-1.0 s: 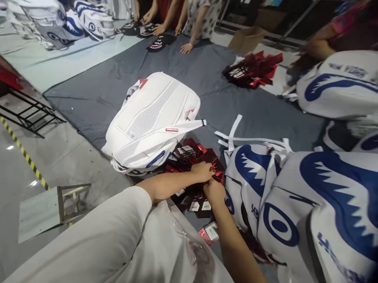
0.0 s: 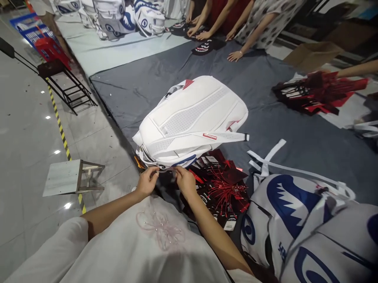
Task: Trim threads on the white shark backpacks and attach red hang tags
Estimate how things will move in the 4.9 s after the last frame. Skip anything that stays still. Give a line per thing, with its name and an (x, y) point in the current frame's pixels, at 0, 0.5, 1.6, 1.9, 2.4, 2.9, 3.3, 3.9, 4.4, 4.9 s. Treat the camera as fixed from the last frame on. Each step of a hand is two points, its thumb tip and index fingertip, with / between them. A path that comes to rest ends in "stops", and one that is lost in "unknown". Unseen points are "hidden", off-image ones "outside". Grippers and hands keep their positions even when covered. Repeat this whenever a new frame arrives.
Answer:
dark red hang tag: (167, 176) (161, 177) (164, 177) (161, 176) (163, 177) (162, 177) (160, 176) (158, 179) (159, 176) (162, 178)
left hand: (158, 172)/(160, 168) (157, 169)/(161, 167) (158, 170)/(161, 171) (158, 166)/(161, 167) (160, 166)/(160, 166) (160, 170)/(161, 172) (159, 172)/(159, 175) (157, 173)/(157, 178) (158, 173)/(162, 170) (160, 174)/(160, 175)
right hand: (178, 171)/(171, 168) (167, 171)/(162, 170) (173, 171)/(170, 170) (167, 168)/(163, 167) (166, 168)/(167, 170) (166, 170)/(165, 172) (163, 172)/(161, 174) stops

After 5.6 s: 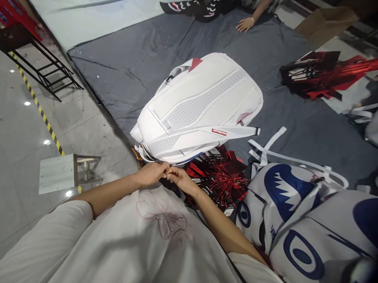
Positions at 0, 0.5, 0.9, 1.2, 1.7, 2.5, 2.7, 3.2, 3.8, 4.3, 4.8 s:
right hand: (165, 174)/(168, 177) (166, 173)/(169, 175) (166, 172)/(167, 170) (167, 171)/(169, 177) (167, 171)/(168, 168) (167, 170)/(168, 167) (167, 170)/(169, 167) (167, 171)/(168, 168) (167, 170)/(169, 168) (163, 171)/(166, 168) (174, 173)/(174, 172)

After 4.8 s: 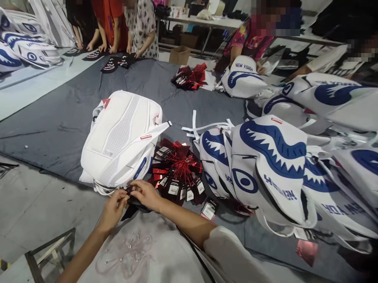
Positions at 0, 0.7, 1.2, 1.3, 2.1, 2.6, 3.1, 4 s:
shiny red hang tag with white label: hidden hidden (183, 191) (174, 193) (151, 196) (150, 196) (151, 194) (158, 198)
left hand: (125, 197)/(126, 194) (184, 180)/(197, 172) (180, 177)/(182, 176) (168, 180)/(172, 180) (146, 194)/(138, 185) (143, 193)/(140, 185) (138, 191)/(140, 184) (136, 190)/(138, 190)
right hand: (134, 189)/(134, 188) (190, 177)/(188, 178) (187, 190)/(185, 192) (178, 189)/(178, 191) (154, 188)/(150, 187) (152, 186)/(149, 186) (152, 184)/(149, 184) (163, 187)/(161, 187)

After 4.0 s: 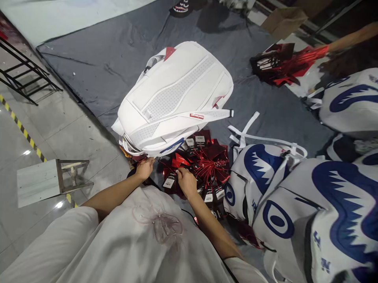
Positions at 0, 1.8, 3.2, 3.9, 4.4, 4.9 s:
shiny red hang tag with white label: (170, 178) (165, 175) (165, 172) (165, 175) (163, 175) (166, 177)
left hand: (153, 161)/(154, 161) (164, 160)/(164, 162) (162, 161)/(165, 162) (161, 163)/(162, 163) (157, 164)/(160, 166) (158, 167)/(162, 169)

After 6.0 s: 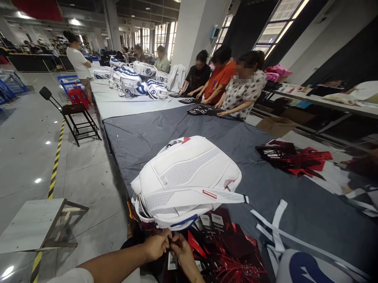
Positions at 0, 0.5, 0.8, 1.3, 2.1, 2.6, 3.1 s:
shiny red hang tag with white label: (172, 259) (171, 261) (165, 260) (165, 257) (172, 258) stops
right hand: (171, 242)/(173, 242) (169, 242)/(170, 237) (168, 242)/(170, 234) (168, 241)/(170, 232) (172, 238)/(174, 231) stops

